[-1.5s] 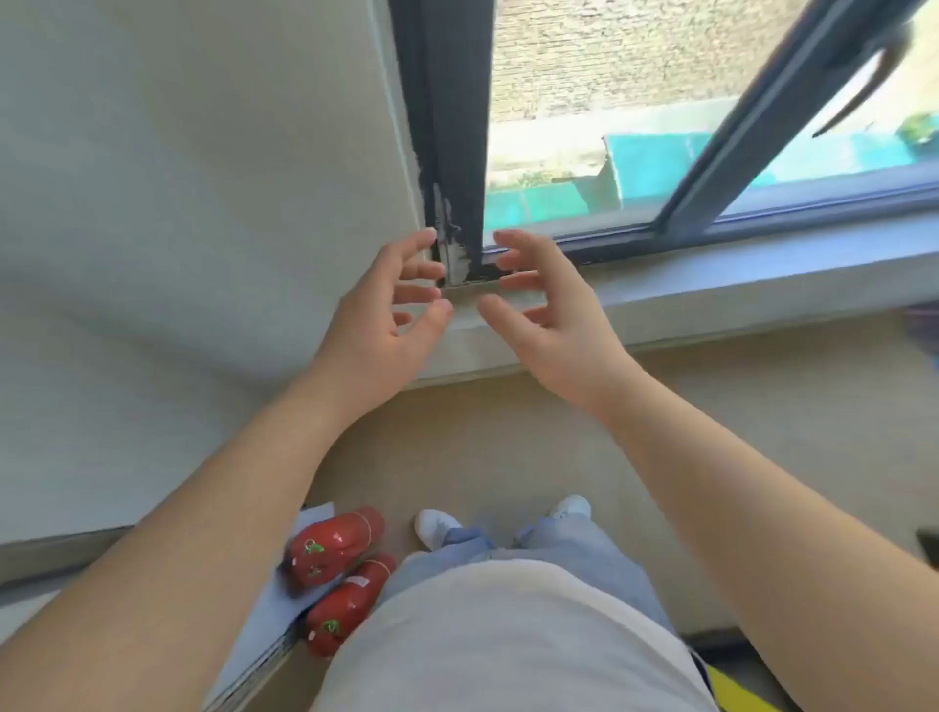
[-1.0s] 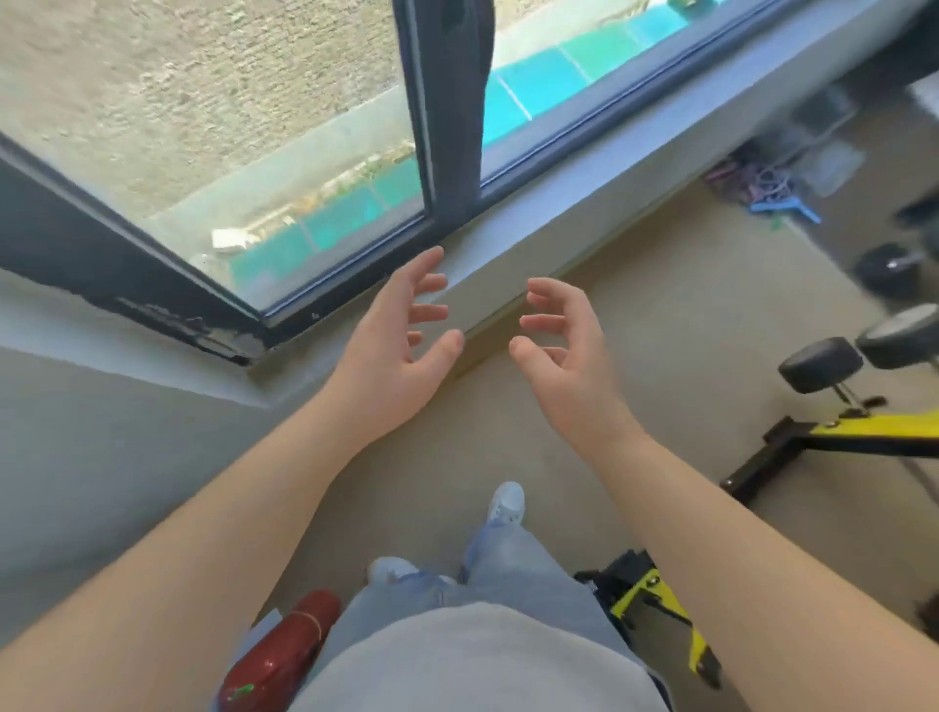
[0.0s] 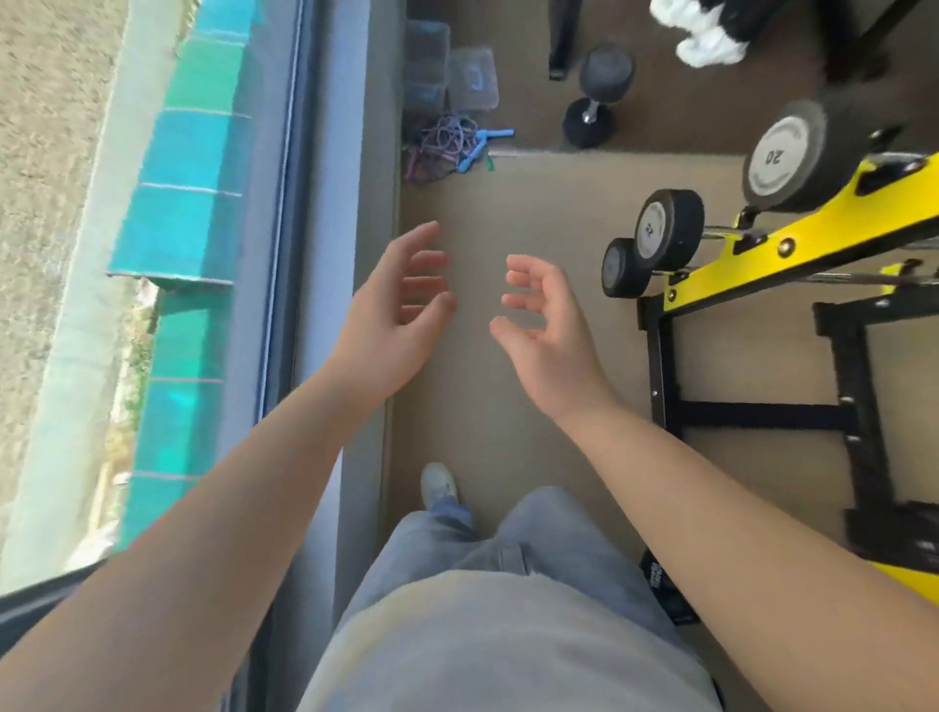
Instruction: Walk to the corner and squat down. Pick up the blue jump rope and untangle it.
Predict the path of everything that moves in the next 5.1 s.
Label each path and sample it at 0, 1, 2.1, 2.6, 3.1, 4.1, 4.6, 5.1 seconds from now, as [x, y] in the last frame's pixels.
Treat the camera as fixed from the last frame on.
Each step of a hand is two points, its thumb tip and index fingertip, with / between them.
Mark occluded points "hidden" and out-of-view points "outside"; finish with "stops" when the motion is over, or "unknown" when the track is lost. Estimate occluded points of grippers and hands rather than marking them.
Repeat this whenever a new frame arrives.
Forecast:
left hand: [448, 293]/[439, 230] outside outside outside outside outside [468, 125]/[462, 135] [465, 144]/[464, 160]
right hand: [495, 319]/[508, 263] outside outside outside outside outside [473, 118]/[462, 120] [472, 133]/[465, 133]

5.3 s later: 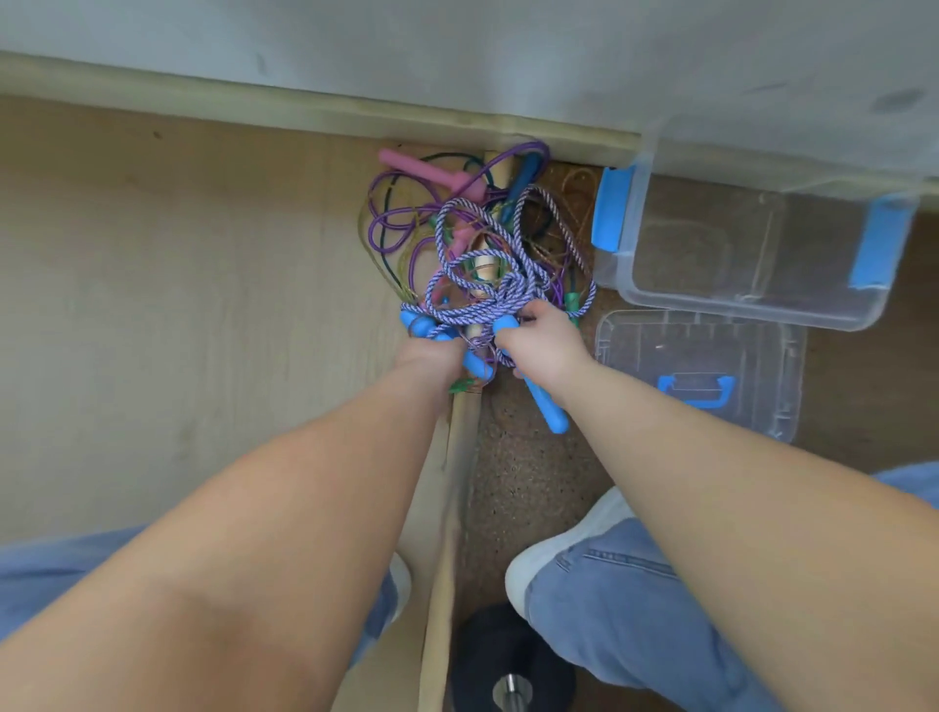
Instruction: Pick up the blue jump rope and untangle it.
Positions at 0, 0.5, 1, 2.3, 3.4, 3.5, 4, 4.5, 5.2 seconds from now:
blue-handled jump rope with striped cord: [491, 294] [491, 302] [488, 296] [557, 387] [555, 426] [552, 430] [555, 443] [651, 402] [838, 433]
left hand: [471, 340]/[445, 344] [416, 340]/[412, 330] [457, 339]/[447, 339] [504, 311]/[409, 279] [422, 325]/[317, 239] [441, 346]/[356, 256] [469, 388]/[451, 326] [666, 429]/[714, 403] [752, 426]/[907, 258]
right hand: [501, 335]/[502, 322] [510, 346]/[524, 318] [504, 346]/[504, 314] [743, 383]/[708, 350] [830, 467]/[822, 488] [818, 447]/[794, 432] [727, 439]/[715, 436] [690, 438]/[650, 395] outside/[859, 543]

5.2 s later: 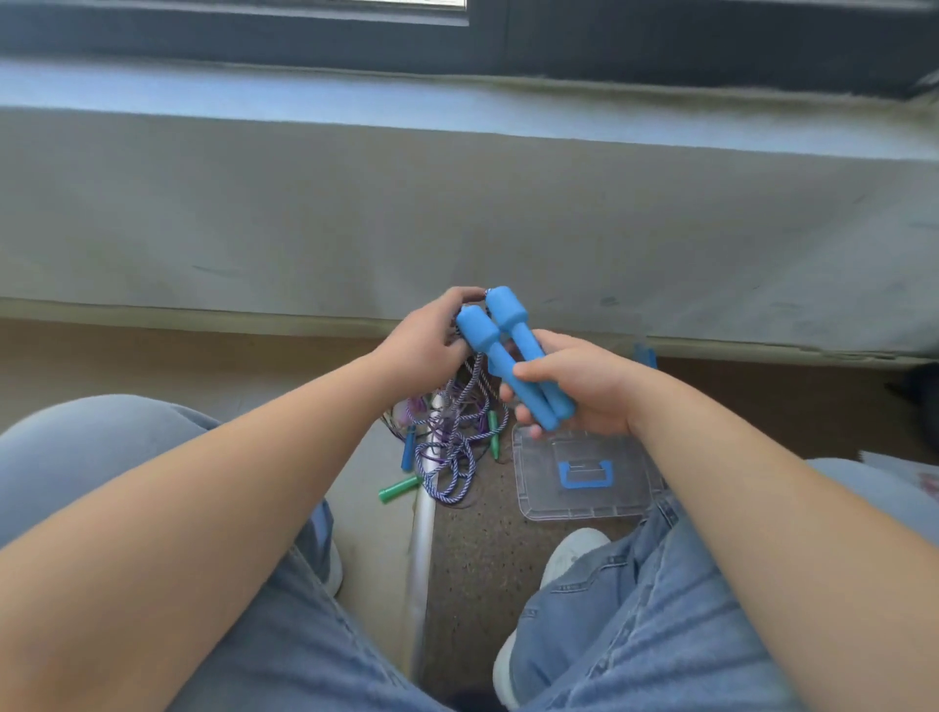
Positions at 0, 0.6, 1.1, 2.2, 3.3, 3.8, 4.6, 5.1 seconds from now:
blue-handled jump rope with striped cord: [506, 352] [502, 349] [466, 423] [469, 440] [497, 372] [463, 432] [500, 362] [471, 435]
left hand: [463, 335]/[483, 296] [510, 387]/[490, 396] [491, 364]/[441, 379] [494, 397]/[447, 400] [487, 377]/[453, 404] [483, 330]/[452, 378] [501, 392]/[462, 409] [511, 360]/[452, 375]
right hand: [515, 374]/[495, 361] [520, 366]/[535, 368] [485, 430]/[491, 429] [493, 437]/[487, 419] [512, 387]/[518, 381] [492, 466]/[488, 455] [502, 384]/[520, 388] [493, 472]/[504, 456]

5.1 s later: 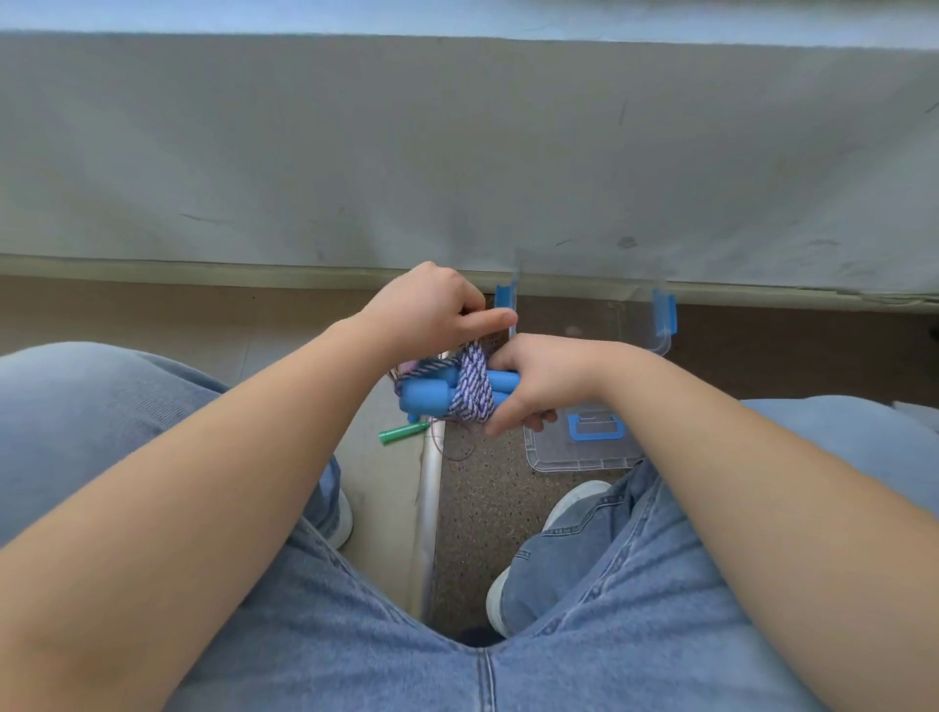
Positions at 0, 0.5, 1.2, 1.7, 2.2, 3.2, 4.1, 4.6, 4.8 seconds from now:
blue-handled jump rope with striped cord: [467, 388] [482, 284] [513, 333] [478, 401] [479, 357] [527, 293] [531, 278] [537, 288] [539, 290]
green-handled jump rope with thin brown cord: [428, 433] [428, 433] [428, 433] [428, 433] [428, 433] [428, 433] [428, 433] [433, 407] [444, 384]
left hand: [511, 306]/[446, 323] [481, 302]/[478, 330] [521, 335]/[491, 329] [474, 262]/[448, 304] [471, 296]/[476, 294] [475, 331]/[462, 362] [462, 301]/[470, 331] [476, 309]/[464, 326] [462, 307]/[468, 312]
right hand: [490, 426]/[503, 409] [484, 330]/[488, 331] [514, 367]/[538, 360] [531, 423]/[520, 414] [475, 369]/[503, 388] [519, 266]/[538, 315] [527, 252]/[533, 303] [524, 271]/[542, 315] [528, 276]/[549, 317]

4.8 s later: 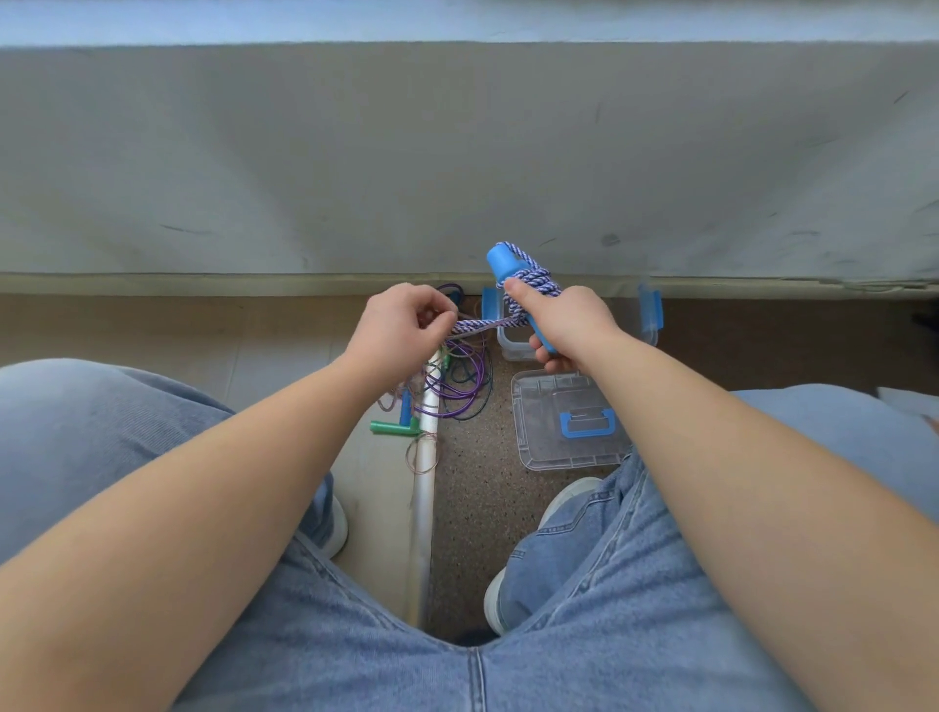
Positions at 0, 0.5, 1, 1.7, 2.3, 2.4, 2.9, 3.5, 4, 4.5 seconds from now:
blue-handled jump rope with striped cord: [522, 291] [502, 256] [522, 237] [509, 272] [511, 288] [511, 289] [517, 286] [507, 297] [535, 245] [512, 254]
green-handled jump rope with thin brown cord: [420, 389] [425, 388] [421, 382] [417, 380] [418, 396] [420, 395] [421, 395] [431, 386] [412, 390] [401, 377]
left hand: [446, 310]/[453, 315] [421, 319]/[444, 322] [405, 363]/[414, 345] [385, 321]/[397, 304] [426, 334]/[450, 335] [427, 331]/[457, 342] [449, 344]/[438, 347] [456, 321]/[432, 319] [405, 356]/[406, 366] [384, 329]/[393, 305]
right hand: [511, 277]/[533, 317] [503, 236]/[493, 288] [530, 217]/[509, 259] [496, 275]/[519, 310] [491, 300]/[527, 320] [492, 301]/[529, 317] [495, 299]/[526, 320] [513, 330]/[532, 315] [511, 266]/[515, 268] [503, 261]/[496, 285]

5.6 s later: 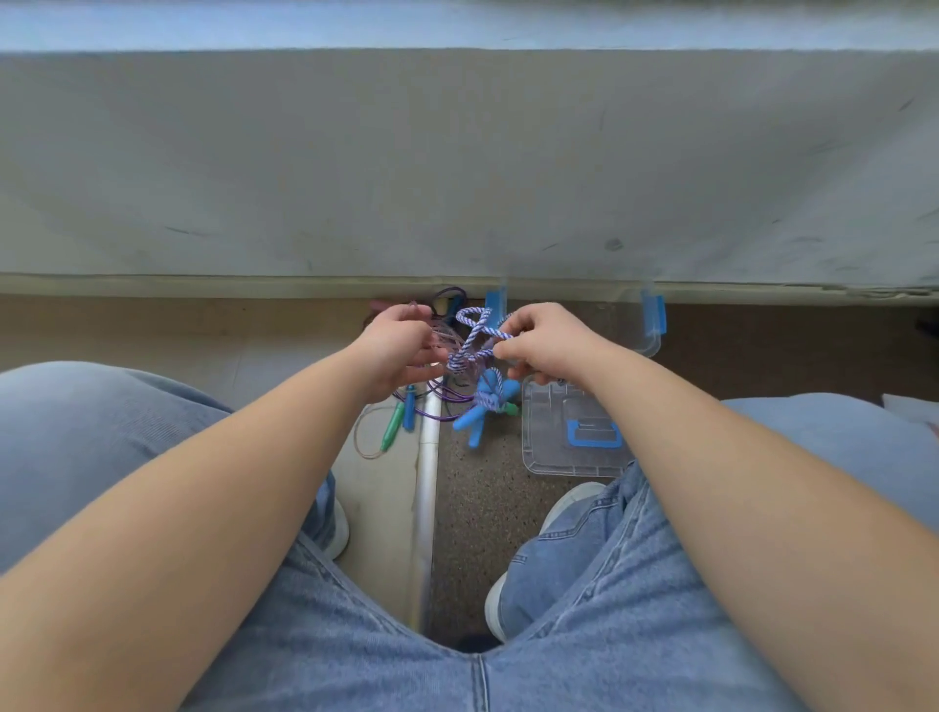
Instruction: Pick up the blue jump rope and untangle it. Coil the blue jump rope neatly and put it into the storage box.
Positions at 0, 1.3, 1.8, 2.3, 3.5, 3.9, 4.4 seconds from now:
blue-handled jump rope with striped cord: [484, 379] [483, 395] [483, 398] [487, 387] [484, 388] [482, 397] [484, 401]
green-handled jump rope with thin brown cord: [418, 376] [417, 372] [437, 370] [442, 363] [446, 367] [428, 372] [420, 365]
left hand: [422, 337]/[433, 316] [439, 308]/[427, 317] [449, 317]/[427, 317] [447, 333]/[440, 336] [462, 313]/[456, 295] [446, 289]/[445, 312] [394, 310]/[416, 316]
right hand: [500, 353]/[501, 341] [508, 351]/[487, 332] [485, 362]/[479, 348] [531, 303]/[510, 297] [478, 326]/[470, 317] [480, 338]/[479, 316] [532, 335]/[519, 331]

